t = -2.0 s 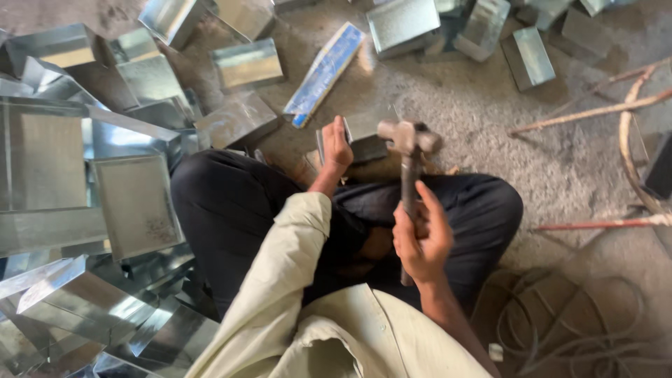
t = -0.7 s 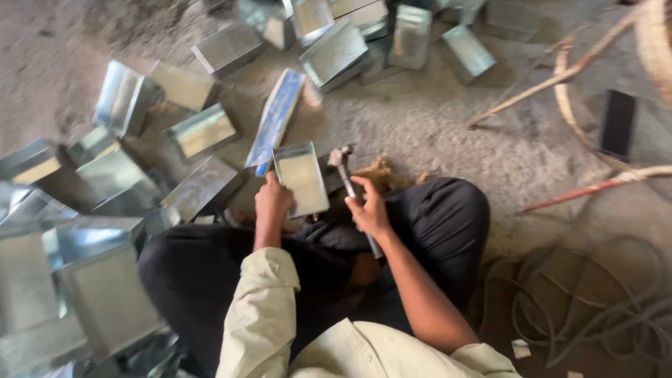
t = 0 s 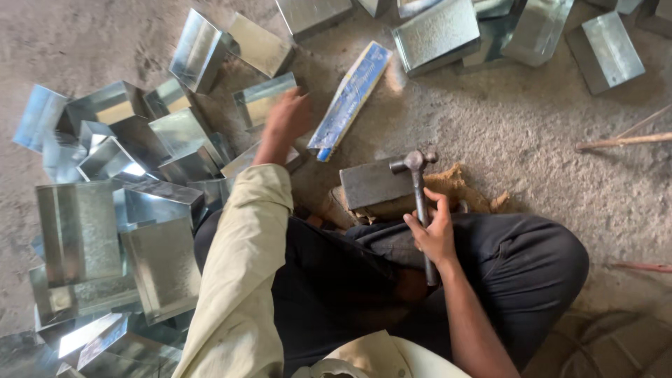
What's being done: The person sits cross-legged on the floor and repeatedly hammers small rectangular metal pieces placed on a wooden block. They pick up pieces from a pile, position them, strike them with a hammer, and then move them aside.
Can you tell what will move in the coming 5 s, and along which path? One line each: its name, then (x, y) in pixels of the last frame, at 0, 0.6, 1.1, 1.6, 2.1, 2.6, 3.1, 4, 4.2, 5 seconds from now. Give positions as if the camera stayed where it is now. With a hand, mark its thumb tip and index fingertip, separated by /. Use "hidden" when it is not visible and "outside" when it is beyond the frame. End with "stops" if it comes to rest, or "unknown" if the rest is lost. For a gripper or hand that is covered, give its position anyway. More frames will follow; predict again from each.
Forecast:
ball-peen hammer: (420, 200) (401, 202) (393, 193) (394, 199) (398, 203) (393, 200) (407, 196) (355, 206) (360, 194) (390, 198)
small sheet-metal box: (264, 101) (290, 122) (340, 183) (345, 193) (345, 185) (339, 176) (341, 179) (373, 164) (374, 160) (339, 177)
left hand: (306, 113)/(302, 105) (294, 120)/(297, 118) (360, 198)/(363, 189) (353, 171)/(350, 157) (358, 162)/(367, 141) (356, 167)/(357, 160) (356, 169)/(358, 160) (362, 173)/(350, 151) (358, 172)/(348, 150) (350, 165)/(351, 158)
right hand: (407, 218)/(424, 191) (391, 214)/(405, 191) (388, 204)/(403, 181) (386, 218)/(400, 194) (394, 222)/(407, 197) (399, 216)/(414, 190) (401, 217)/(415, 188) (355, 229)/(358, 200) (360, 218)/(364, 186) (398, 213)/(411, 192)

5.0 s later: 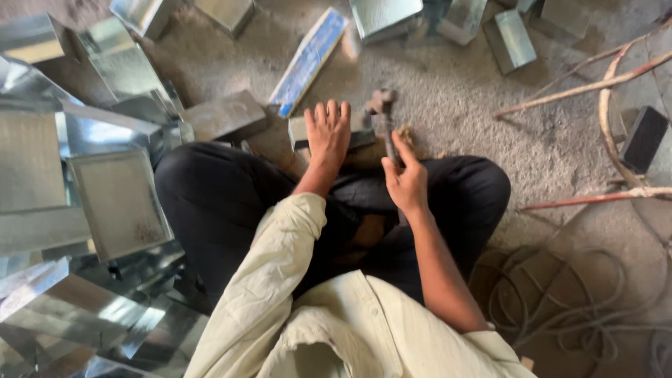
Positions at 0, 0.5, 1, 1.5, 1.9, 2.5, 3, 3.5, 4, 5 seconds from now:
ball-peen hammer: (388, 140) (413, 142) (409, 142) (454, 141) (399, 153) (409, 150) (403, 144) (404, 165) (395, 165) (393, 159)
small sheet-metal box: (331, 129) (331, 125) (329, 106) (331, 120) (329, 124) (328, 128) (327, 126) (329, 120) (355, 116) (335, 136)
left hand: (341, 118)/(342, 111) (343, 109)/(344, 90) (349, 132)/(347, 126) (358, 105)/(348, 115) (356, 97)/(345, 114) (354, 100)/(344, 119) (353, 101)/(343, 120) (348, 95)/(343, 113) (332, 101)/(339, 114) (346, 127)/(359, 102)
right hand: (395, 155)/(409, 132) (404, 163)/(422, 138) (400, 162)/(417, 142) (437, 174)/(464, 146) (402, 172)/(415, 148) (405, 168)/(418, 141) (402, 167)/(410, 143) (399, 186)/(409, 160) (389, 191)/(404, 168) (385, 172)/(398, 148)

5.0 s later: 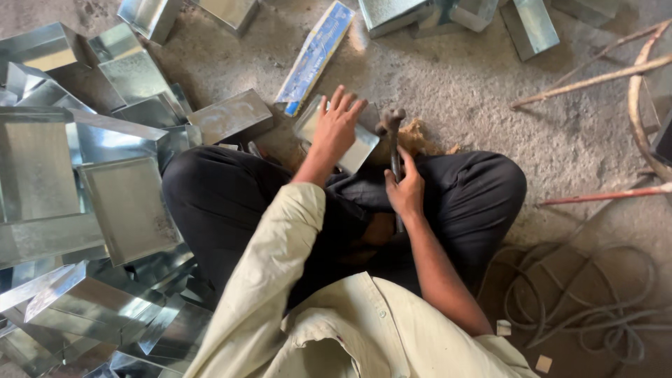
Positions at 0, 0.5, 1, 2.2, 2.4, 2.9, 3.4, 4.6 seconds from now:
ball-peen hammer: (395, 158) (395, 147) (446, 136) (398, 124) (352, 120) (375, 123) (403, 135) (419, 142)
small sheet-metal box: (336, 134) (333, 145) (336, 121) (359, 109) (359, 104) (359, 109) (333, 129) (329, 114)
left hand: (347, 126)/(360, 100) (336, 126)/(351, 111) (354, 120)/(358, 107) (340, 122)/(330, 97) (341, 119)/(332, 96) (343, 114)/(339, 96) (348, 116)/(348, 111) (355, 122)/(344, 123)
right hand: (387, 170)/(400, 145) (389, 169)/(400, 146) (424, 170)/(450, 143) (385, 163)/(401, 129) (365, 147)/(365, 114) (377, 156)/(386, 119) (398, 158)/(412, 129) (413, 174)/(429, 149)

